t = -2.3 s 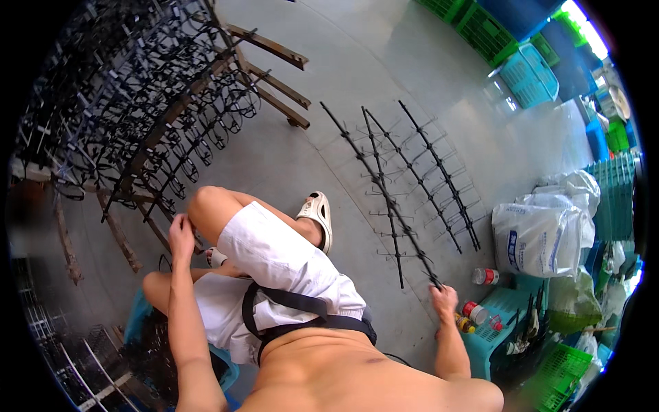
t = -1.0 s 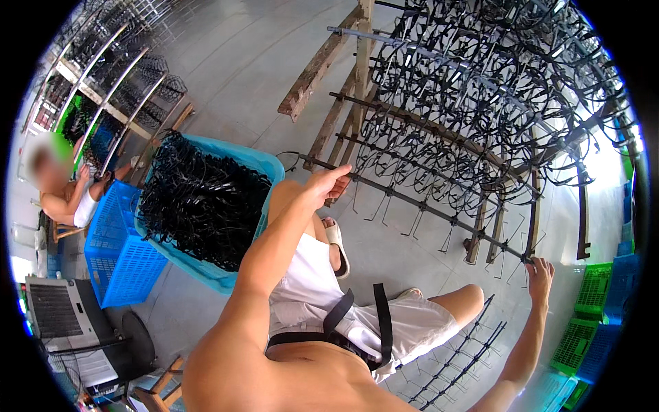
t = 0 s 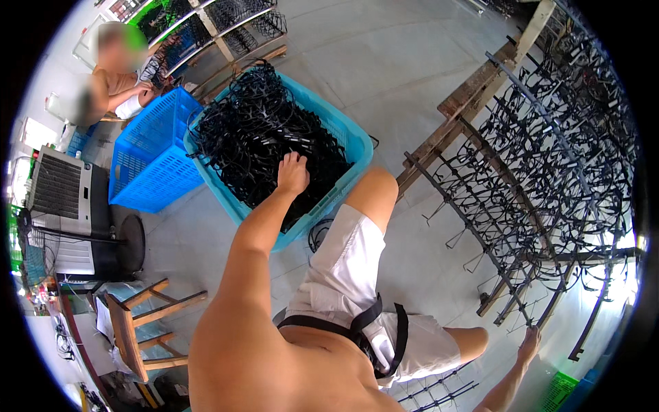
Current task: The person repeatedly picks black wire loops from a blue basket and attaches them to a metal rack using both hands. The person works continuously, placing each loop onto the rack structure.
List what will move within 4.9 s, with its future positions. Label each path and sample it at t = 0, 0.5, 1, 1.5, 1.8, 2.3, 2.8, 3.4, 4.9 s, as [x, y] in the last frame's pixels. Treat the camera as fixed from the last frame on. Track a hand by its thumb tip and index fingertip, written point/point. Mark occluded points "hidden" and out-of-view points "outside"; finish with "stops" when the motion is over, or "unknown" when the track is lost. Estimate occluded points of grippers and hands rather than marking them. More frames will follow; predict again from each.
bunch of black eyeglass frames: hidden hidden [291, 126] [304, 166] [309, 183] [295, 194] [322, 198] [419, 288] [482, 302]
left hand: [304, 171]/[304, 162] [310, 133]/[309, 120] [295, 127]/[295, 114] [313, 179]/[299, 155] [307, 199]/[299, 162] [281, 198]/[296, 174] [280, 193]/[320, 184] [400, 304]/[417, 288] [492, 328]/[491, 325]
right hand: [530, 331]/[534, 327] [499, 374]/[503, 371] [394, 331]/[395, 323] [319, 163]/[307, 166] [326, 173]/[312, 171] [304, 188]/[302, 162] [307, 242]/[331, 195] [426, 304]/[431, 304] [538, 324]/[538, 318]

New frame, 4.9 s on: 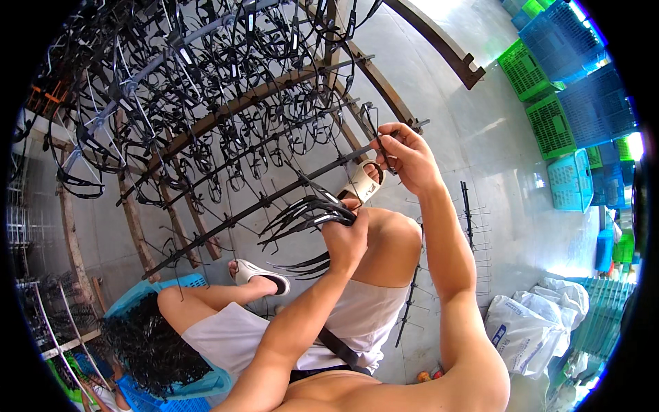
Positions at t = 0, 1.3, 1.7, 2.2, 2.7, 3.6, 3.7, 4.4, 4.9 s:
bunch of black eyeglass frames: [314, 221] [306, 217] [310, 210] [325, 199] [271, 284] [235, 317] [257, 330] [257, 339] [259, 348]
black eyeglass frame: hidden hidden hidden hidden hidden [238, 272] [274, 294] [480, 211] [329, 164]
left hand: [363, 209]/[358, 209] [359, 197]/[358, 202] [361, 194]/[361, 200] [374, 186]/[369, 193] [332, 255]/[337, 236] [236, 312]/[244, 272] [215, 304]/[236, 284] [314, 334]/[297, 303] [297, 336]/[291, 325]
right hand: [387, 135]/[381, 131] [378, 121]/[373, 120] [394, 128]/[399, 118] [417, 152]/[407, 155] [347, 339]/[334, 303] [347, 288]/[335, 294] [359, 306]/[326, 309] [482, 220]/[465, 226] [320, 145]/[320, 153]

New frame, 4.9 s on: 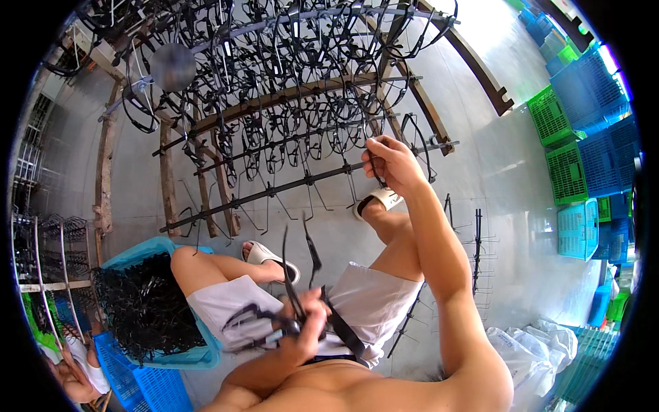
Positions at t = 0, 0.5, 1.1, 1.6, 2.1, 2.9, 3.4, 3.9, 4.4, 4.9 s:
bunch of black eyeglass frames: [276, 314] [282, 247] [279, 244] [272, 231] [273, 232] [279, 246] [268, 281] [254, 280] [247, 291] [266, 287]
black eyeglass frame: [375, 157] [377, 150] [376, 151] [381, 166] [379, 168] [386, 164] [376, 152] stops
black eyeglass frame: hidden hidden hidden hidden hidden hidden hidden [305, 293] [308, 312] [332, 168]
left hand: [317, 307]/[314, 295] [312, 219]/[310, 218] [311, 216]/[310, 218] [303, 201]/[302, 205] [304, 204]/[304, 207] [303, 219]/[303, 218] [303, 287]/[286, 268] [285, 287]/[279, 277] [285, 305]/[289, 288] [296, 263]/[293, 252]
right hand: [370, 139]/[368, 147] [374, 141]/[373, 148] [373, 145]/[373, 151] [380, 154]/[377, 159] [375, 152]/[374, 159] [381, 151]/[388, 139] [321, 276]/[318, 270] [331, 284]/[319, 278] [332, 304]/[310, 303] [340, 143]/[336, 151]

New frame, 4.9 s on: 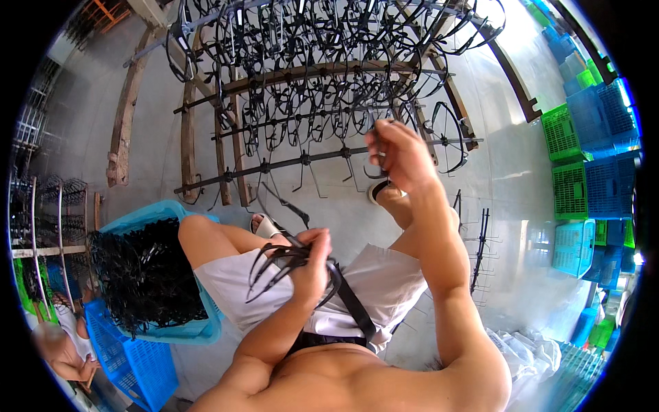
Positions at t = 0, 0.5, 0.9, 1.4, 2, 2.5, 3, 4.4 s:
bunch of black eyeglass frames: [290, 260] [306, 218] [304, 209] [305, 211] [301, 210] [301, 245] [286, 259] [273, 219]
black eyeglass frame: [377, 144] [374, 155] [380, 160] [378, 157] [378, 158] [381, 150] stops
black eyeglass frame: hidden hidden hidden hidden hidden hidden [318, 252] [336, 154]
left hand: [326, 236]/[321, 225] [348, 195]/[345, 194] [346, 181]/[344, 184] [345, 177]/[345, 182] [346, 179]/[345, 182] [295, 226]/[322, 216] [318, 254]/[319, 234] [307, 204]/[307, 199]
right hand: [387, 121]/[381, 128] [377, 131]/[375, 136] [379, 144]/[376, 149] [376, 138]/[374, 147] [376, 138]/[373, 148] [342, 267]/[339, 237] [331, 265]/[333, 254] [340, 141]/[338, 137]

